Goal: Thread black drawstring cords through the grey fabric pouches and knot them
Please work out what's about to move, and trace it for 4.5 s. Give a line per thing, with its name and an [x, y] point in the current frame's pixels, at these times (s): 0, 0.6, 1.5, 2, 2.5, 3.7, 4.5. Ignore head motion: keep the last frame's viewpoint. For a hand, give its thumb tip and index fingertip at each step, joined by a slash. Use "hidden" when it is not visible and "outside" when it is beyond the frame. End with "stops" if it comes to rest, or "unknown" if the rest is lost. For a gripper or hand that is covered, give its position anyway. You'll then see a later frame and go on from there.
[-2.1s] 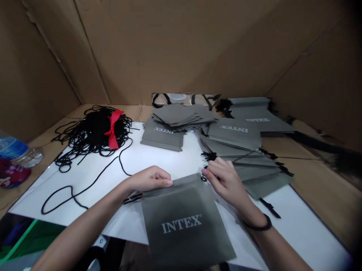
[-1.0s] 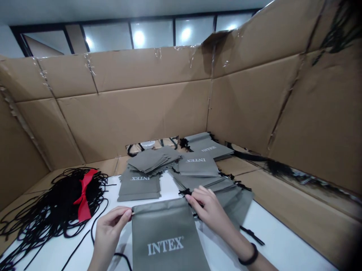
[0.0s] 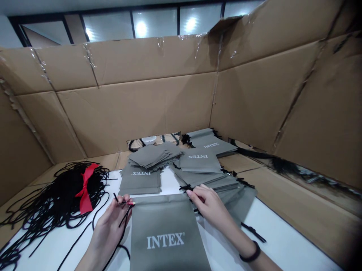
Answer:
grey INTEX fabric pouch: [166, 239] [167, 238] [168, 224] [169, 217] [174, 223] [178, 216] [174, 228]
black drawstring cord: [123, 224] [123, 227] [123, 214] [132, 218] [112, 208] [106, 194] [125, 203]
long red-tipped threading needle: [188, 193] [189, 192] [195, 187] [200, 183] [202, 183] [205, 184] [197, 187]
left hand: [117, 198]/[120, 201] [132, 202]/[134, 206] [125, 204]/[125, 198] [131, 214]/[131, 217] [115, 197]/[115, 194] [109, 191]/[110, 192] [126, 197]/[128, 204]
right hand: [187, 189]/[200, 205] [188, 189]/[202, 204] [195, 183]/[208, 199] [199, 180]/[211, 197] [201, 180]/[215, 195] [202, 178]/[214, 196] [196, 182]/[210, 199]

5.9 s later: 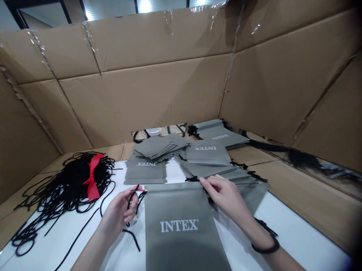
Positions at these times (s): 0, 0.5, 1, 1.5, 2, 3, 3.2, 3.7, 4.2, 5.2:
grey INTEX fabric pouch: [180, 226] [182, 228] [181, 224] [183, 231] [183, 236] [182, 230] stops
black drawstring cord: [130, 203] [131, 207] [135, 218] [133, 227] [130, 231] [128, 204] [128, 203] [132, 202] [131, 204] [123, 201]
left hand: [134, 189]/[139, 190] [126, 183]/[126, 187] [131, 192]/[130, 195] [138, 192]/[136, 195] [128, 193]/[133, 188] [148, 200]/[150, 197] [152, 198]/[148, 208] [149, 199]/[149, 201] [150, 204]/[142, 215] [144, 193]/[148, 204]

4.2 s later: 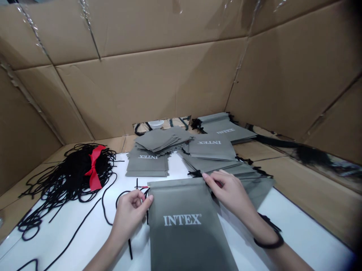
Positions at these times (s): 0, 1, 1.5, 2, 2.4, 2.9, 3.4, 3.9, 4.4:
grey INTEX fabric pouch: [183, 221] [182, 222] [183, 225] [185, 222] [186, 223] [188, 223] [184, 217] [182, 219] [175, 226]
black drawstring cord: [133, 196] [125, 192] [124, 191] [121, 191] [122, 190] [123, 189] [129, 186] [131, 187] [123, 187]
left hand: [152, 196]/[144, 206] [146, 186]/[150, 196] [139, 191]/[148, 194] [138, 185]/[148, 194] [143, 189]/[150, 194] [145, 190]/[149, 193] [142, 195]/[135, 206] [149, 191]/[144, 198] [144, 186]/[143, 192]
right hand: [202, 173]/[218, 190] [201, 174]/[217, 191] [201, 175]/[215, 191] [204, 174]/[213, 188] [203, 175]/[214, 189] [205, 173]/[215, 186] [206, 173]/[214, 186] [206, 175]/[213, 188] [199, 181]/[205, 191]

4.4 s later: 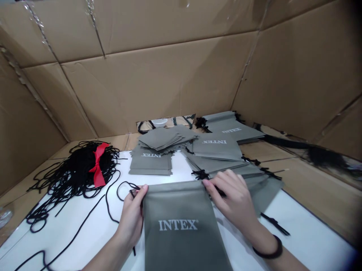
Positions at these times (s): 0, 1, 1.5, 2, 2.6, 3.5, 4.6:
grey INTEX fabric pouch: [179, 225] [160, 221] [163, 211] [159, 206] [158, 208] [161, 210] [141, 199]
black drawstring cord: [127, 185] [113, 186] [127, 175] [126, 177] [124, 177] [125, 180] [105, 174]
long red-tipped threading needle: [207, 182] [204, 182] [209, 176] [207, 176] [207, 177] [210, 178] [223, 173]
left hand: [148, 185]/[147, 190] [134, 178]/[133, 182] [141, 181]/[140, 182] [138, 179]/[131, 175] [139, 179]/[133, 174] [140, 180]/[134, 188] [119, 171]/[117, 174]
right hand: [205, 181]/[211, 191] [203, 180]/[206, 188] [208, 177]/[210, 183] [205, 179]/[206, 183] [206, 180]/[206, 183] [209, 180]/[211, 185] [225, 174]/[233, 181]

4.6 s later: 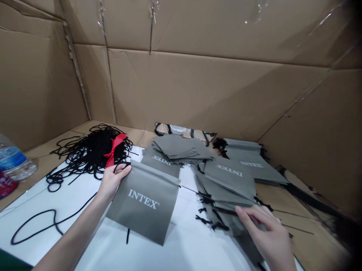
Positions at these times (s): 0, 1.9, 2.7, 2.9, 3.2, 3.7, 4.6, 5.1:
grey INTEX fabric pouch: [145, 200] [142, 202] [151, 206] [152, 206] [154, 204] [145, 211] [134, 198] [120, 204]
black drawstring cord: [120, 166] [118, 168] [119, 163] [121, 164] [129, 165] [126, 168] [125, 237] [157, 179]
long red-tipped threading needle: [232, 207] [225, 226] [218, 207] [219, 207] [220, 207] [217, 215] [238, 227] [226, 218]
left hand: [133, 167]/[129, 168] [133, 165]/[129, 167] [131, 170]/[126, 152] [133, 170]/[129, 155] [133, 167]/[134, 168] [136, 168]/[131, 179] [121, 161]/[116, 167] [124, 162]/[122, 168]
right hand: [235, 209]/[239, 219] [203, 218]/[203, 220] [211, 209]/[213, 215] [212, 209]/[215, 216] [214, 210]/[217, 217] [209, 214]/[210, 220] [224, 220]/[230, 230] [219, 210]/[214, 209]

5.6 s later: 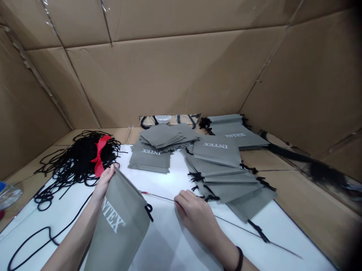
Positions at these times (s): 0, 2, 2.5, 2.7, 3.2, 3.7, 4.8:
grey INTEX fabric pouch: [118, 222] [161, 210] [155, 237] [152, 243] [150, 251] [148, 257] [140, 256]
black drawstring cord: [149, 210] [124, 189] [118, 200] [116, 203] [115, 207] [120, 208] [123, 208]
right hand: [180, 201]/[178, 207] [185, 208]/[179, 203] [177, 209]/[174, 207] [176, 205]/[174, 204] [173, 210]/[174, 205] [174, 213]/[176, 217] [173, 217]/[174, 221]

